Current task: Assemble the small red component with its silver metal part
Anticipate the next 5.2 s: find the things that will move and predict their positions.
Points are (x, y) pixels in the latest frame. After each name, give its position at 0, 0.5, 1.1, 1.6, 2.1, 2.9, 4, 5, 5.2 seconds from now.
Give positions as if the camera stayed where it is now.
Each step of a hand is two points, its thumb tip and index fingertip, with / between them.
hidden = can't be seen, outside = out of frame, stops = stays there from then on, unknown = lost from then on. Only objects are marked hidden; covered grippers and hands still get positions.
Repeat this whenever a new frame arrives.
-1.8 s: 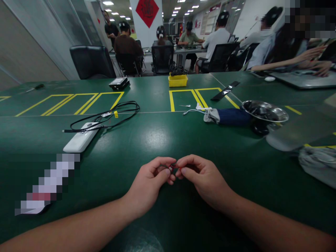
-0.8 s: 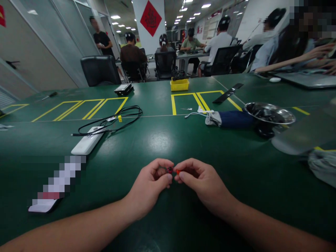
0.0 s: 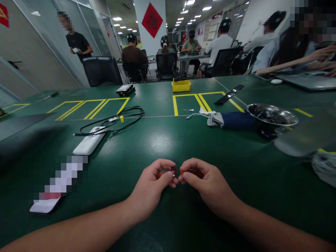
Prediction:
left hand: (173, 173)/(175, 167) (175, 175)/(177, 168) (177, 175)/(179, 167) (173, 173)/(177, 166) (174, 175)/(177, 166) (175, 178)/(178, 171) (176, 180)/(179, 176) stops

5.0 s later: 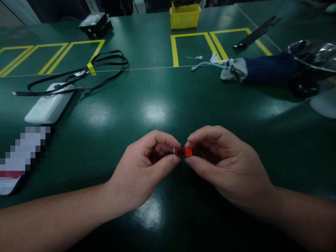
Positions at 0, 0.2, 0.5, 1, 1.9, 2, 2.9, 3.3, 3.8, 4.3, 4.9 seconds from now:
right hand: (191, 159)/(190, 142) (191, 158)/(189, 146) (192, 159)/(189, 147) (191, 160)/(187, 149) (191, 161)/(186, 149) (190, 161)/(185, 149) (192, 155)/(185, 151) (190, 157)/(184, 151) (187, 162)/(184, 156) (185, 163)/(181, 155) (189, 163)/(185, 154)

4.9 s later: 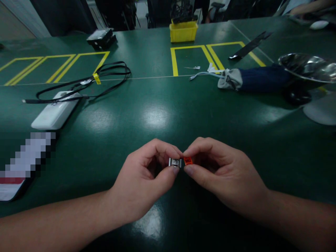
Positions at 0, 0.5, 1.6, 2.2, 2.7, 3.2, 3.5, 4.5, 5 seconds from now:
small red and black component with silver metal part: (176, 162) (176, 160) (176, 157) (177, 160) (182, 171) (188, 174) (190, 178) (186, 172) (186, 171)
small orange-red plastic cap: (188, 161) (190, 159) (185, 158) (185, 160) (185, 179) (190, 185) (190, 189) (187, 181) (188, 180)
left hand: (176, 168)/(178, 159) (178, 168)/(179, 158) (178, 164)/(177, 156) (180, 167)/(179, 159) (180, 172)/(184, 159) (183, 186)/(183, 169) (184, 199)/(186, 173) (180, 188)/(180, 169) (182, 186)/(179, 167)
right hand: (189, 169)/(185, 160) (191, 168)/(186, 156) (187, 163)/(176, 151) (187, 167)/(177, 155) (184, 189)/(178, 150) (188, 196)/(185, 166) (190, 205)/(189, 171) (192, 184)/(182, 162) (193, 183)/(183, 163)

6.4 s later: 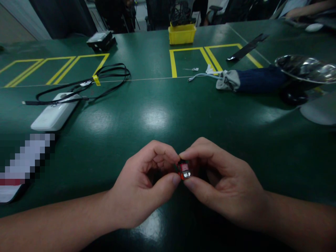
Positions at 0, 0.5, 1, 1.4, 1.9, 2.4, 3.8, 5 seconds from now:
small orange-red plastic cap: (182, 176) (182, 178) (185, 179) (187, 180) (189, 181) (189, 185) (181, 168) (173, 161)
left hand: (178, 180)/(179, 165) (178, 177)/(179, 166) (177, 181)/(179, 168) (178, 178)/(182, 178) (181, 177)/(188, 181) (184, 184)/(187, 186) (180, 170)/(180, 169) (174, 167)/(176, 161)
right hand: (190, 181)/(180, 160) (190, 180)/(182, 160) (189, 187)/(184, 163) (190, 184)/(185, 162) (188, 189)/(182, 166) (188, 199)/(184, 168) (193, 179)/(189, 167) (190, 176)/(187, 173)

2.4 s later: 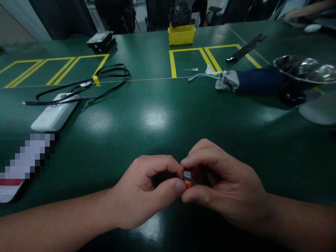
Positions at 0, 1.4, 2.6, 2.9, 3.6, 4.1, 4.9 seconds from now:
small red and black component with silver metal part: (187, 175) (188, 170) (180, 166) (178, 167) (186, 156) (186, 158) (183, 160)
small orange-red plastic cap: (188, 185) (180, 168) (173, 161) (172, 156) (171, 161) (174, 163) (176, 160)
left hand: (183, 185)/(186, 186) (179, 170)/(179, 170) (174, 168)/(175, 161) (171, 164)/(174, 158) (172, 166)/(175, 157) (178, 170)/(176, 160) (177, 164)/(178, 159)
right hand: (187, 199)/(183, 168) (192, 179)/(189, 168) (190, 176)/(186, 173) (188, 175)/(179, 166) (188, 162)/(184, 159) (187, 167)/(180, 156) (193, 162)/(180, 154)

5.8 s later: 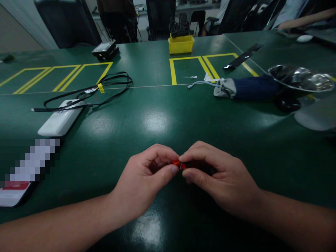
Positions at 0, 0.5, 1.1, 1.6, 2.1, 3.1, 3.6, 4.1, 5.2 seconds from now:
small orange-red plastic cap: (176, 162) (177, 164) (180, 165) (179, 165) (178, 164) (176, 161) (176, 161) (175, 165) (169, 160)
left hand: (178, 168)/(179, 161) (176, 168)/(178, 162) (178, 170)/(178, 166) (177, 169)/(177, 165) (178, 168)/(178, 163) (175, 164)/(175, 158) (178, 167)/(173, 161) (178, 171)/(178, 165) (171, 165)/(172, 157)
right hand: (188, 172)/(180, 163) (192, 168)/(180, 155) (193, 164)/(183, 158) (192, 168)/(184, 158) (192, 164)/(184, 155) (190, 165)/(185, 154) (191, 168)/(186, 158) (191, 169)/(185, 160) (187, 183)/(171, 181)

